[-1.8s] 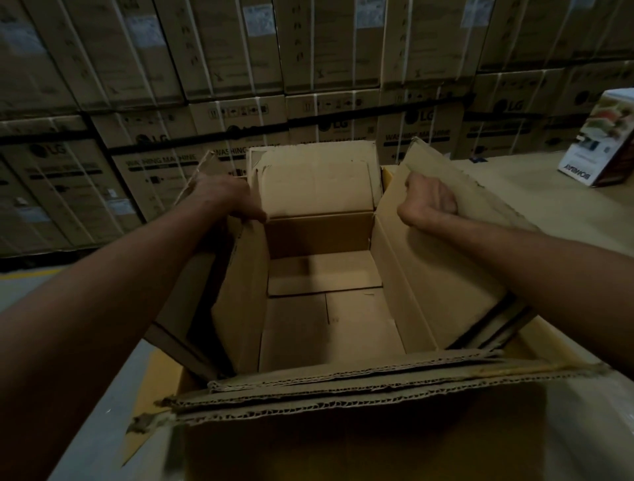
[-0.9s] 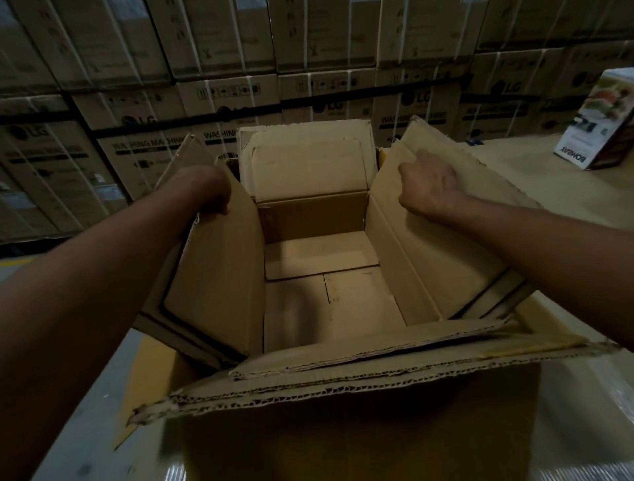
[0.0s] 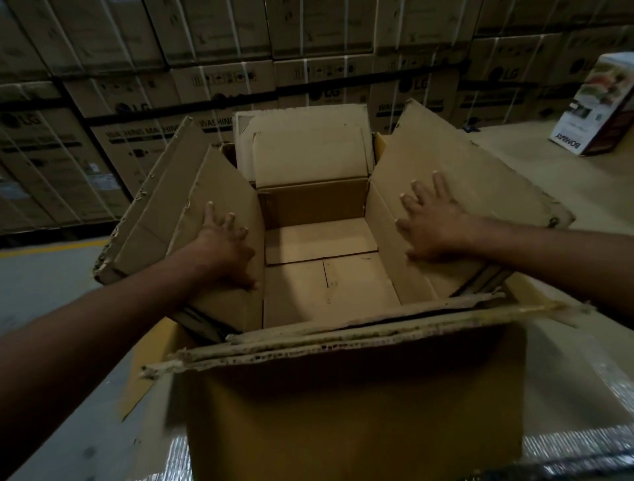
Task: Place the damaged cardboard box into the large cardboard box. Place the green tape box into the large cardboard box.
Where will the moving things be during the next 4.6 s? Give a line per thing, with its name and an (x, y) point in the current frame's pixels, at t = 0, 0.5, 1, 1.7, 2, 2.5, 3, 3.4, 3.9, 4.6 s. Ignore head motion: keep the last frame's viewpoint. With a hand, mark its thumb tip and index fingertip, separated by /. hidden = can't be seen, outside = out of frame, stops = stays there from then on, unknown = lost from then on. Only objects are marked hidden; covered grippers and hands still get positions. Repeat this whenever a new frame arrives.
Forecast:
damaged cardboard box: (322, 248) (322, 247) (345, 226) stops
left hand: (258, 288)/(250, 253) (260, 286)/(250, 254) (293, 259)/(289, 227) (416, 235)/(394, 195) (543, 312)/(502, 237) outside outside outside outside outside
right hand: (404, 257)/(401, 221) (401, 258)/(395, 227) (389, 250)/(381, 221) (443, 225)/(429, 188) (586, 295)/(559, 245) outside outside outside outside outside

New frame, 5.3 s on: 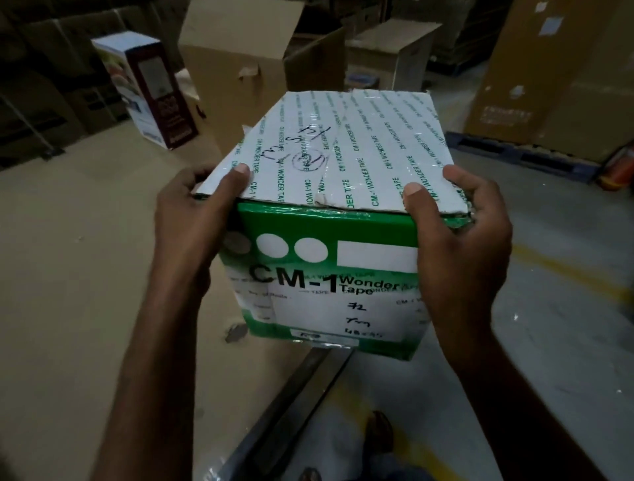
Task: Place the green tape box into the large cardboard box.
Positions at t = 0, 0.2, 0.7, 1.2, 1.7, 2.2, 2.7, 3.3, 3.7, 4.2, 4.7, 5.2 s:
green and white tape box: (327, 223) (289, 264) (121, 385) outside hidden hidden hidden hidden hidden hidden hidden hidden
left hand: (242, 165)/(229, 167) (142, 212)/(137, 207) outside unknown
right hand: (420, 185)/(449, 168) (400, 224)/(421, 200) (237, 371)/(246, 305) unknown

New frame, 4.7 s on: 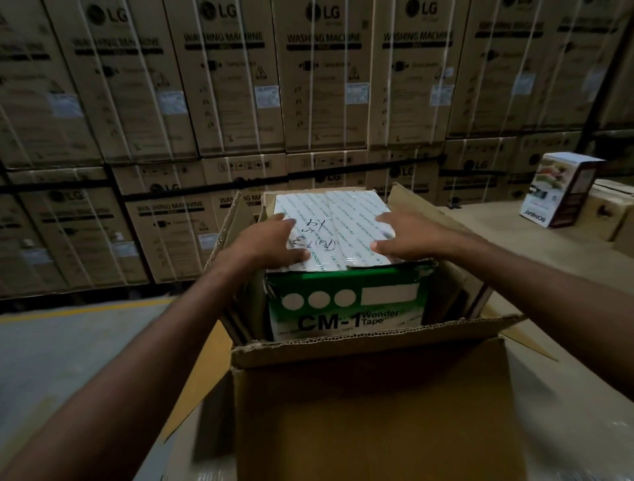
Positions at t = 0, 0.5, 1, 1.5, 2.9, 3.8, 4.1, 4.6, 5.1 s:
green and white tape box: (342, 273) (356, 276) (356, 281) (354, 279) (354, 275) (341, 274) (343, 279) (331, 270) (333, 275)
left hand: (313, 254)/(302, 238) (365, 221)/(374, 222) (460, 261)/(476, 245) (362, 260)/(361, 260) (318, 188)/(316, 195) (321, 260)/(320, 258) (309, 268)/(311, 230) (301, 188)/(294, 168) (296, 195)/(291, 193)
right hand: (364, 247)/(369, 224) (372, 218)/(361, 206) (473, 238)/(468, 234) (359, 244)/(353, 250) (352, 196)/(349, 204) (364, 245)/(342, 239) (357, 261)/(343, 231) (343, 202)/(335, 169) (342, 208)/(339, 194)

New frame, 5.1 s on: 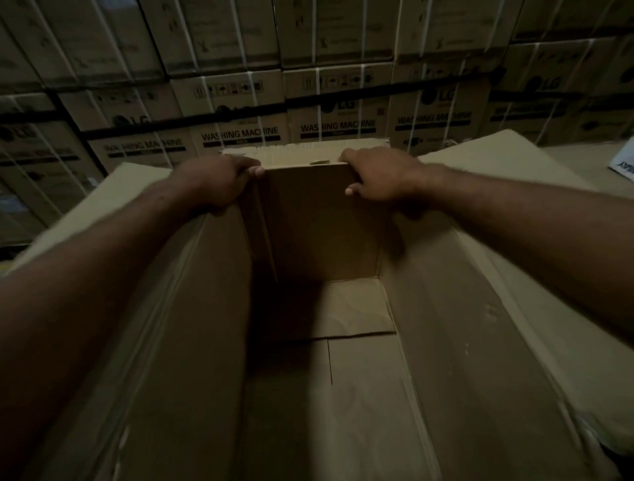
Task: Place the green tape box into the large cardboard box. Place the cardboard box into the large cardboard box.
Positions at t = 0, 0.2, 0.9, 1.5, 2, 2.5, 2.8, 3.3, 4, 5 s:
green and white tape box: (327, 307) (328, 322) (332, 327) stops
left hand: (262, 168)/(256, 159) (253, 208)/(242, 154) (276, 322)/(273, 261) unknown
right hand: (347, 190)/(343, 160) (348, 213)/(334, 149) (398, 319)/(408, 271) outside unknown

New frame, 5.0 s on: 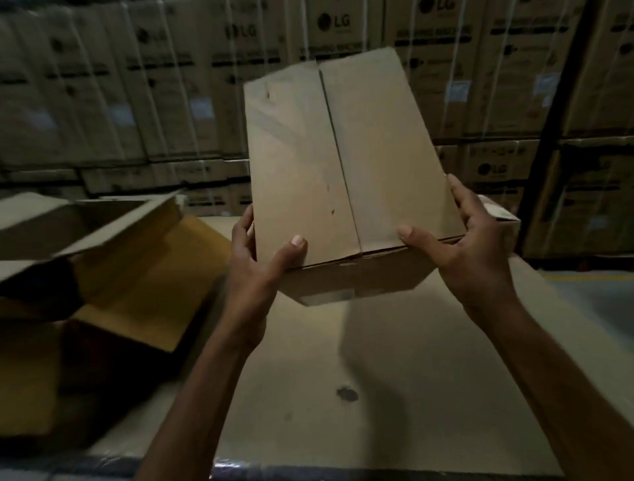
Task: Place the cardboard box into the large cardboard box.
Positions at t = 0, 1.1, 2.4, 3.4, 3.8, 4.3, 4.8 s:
brown cardboard box with white labels: (347, 178) (9, 71) outside (27, 233) outside (3, 235) (19, 225)
left hand: (300, 241)/(257, 205) outside outside outside outside outside (24, 227)/(50, 211)
right hand: (399, 225)/(441, 176) (59, 117)/(104, 73) outside (7, 211)/(19, 208) outside outside (41, 189)/(49, 171)

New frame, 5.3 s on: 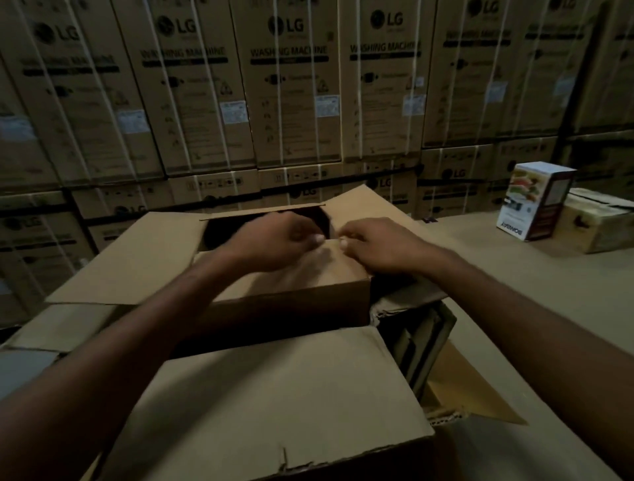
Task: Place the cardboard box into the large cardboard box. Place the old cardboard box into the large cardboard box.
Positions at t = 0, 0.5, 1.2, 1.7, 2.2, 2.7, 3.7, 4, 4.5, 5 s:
brown cardboard box with white labels: (277, 278) (272, 269) (277, 292) (281, 282) (282, 299) (281, 299) (291, 267) (291, 267) hidden hidden
left hand: (319, 242)/(316, 241) (234, 199)/(235, 216) (245, 278)/(256, 266) (250, 238)/(253, 206) (258, 205)/(252, 209) (253, 226)/(253, 208) (487, 362)/(465, 331) outside outside outside
right hand: (340, 240)/(333, 233) (317, 191)/(323, 211) (300, 260)/(279, 248) (296, 237)/(278, 204) (283, 222)/(284, 214) (289, 225)/(287, 199) (485, 360)/(470, 334) outside outside outside

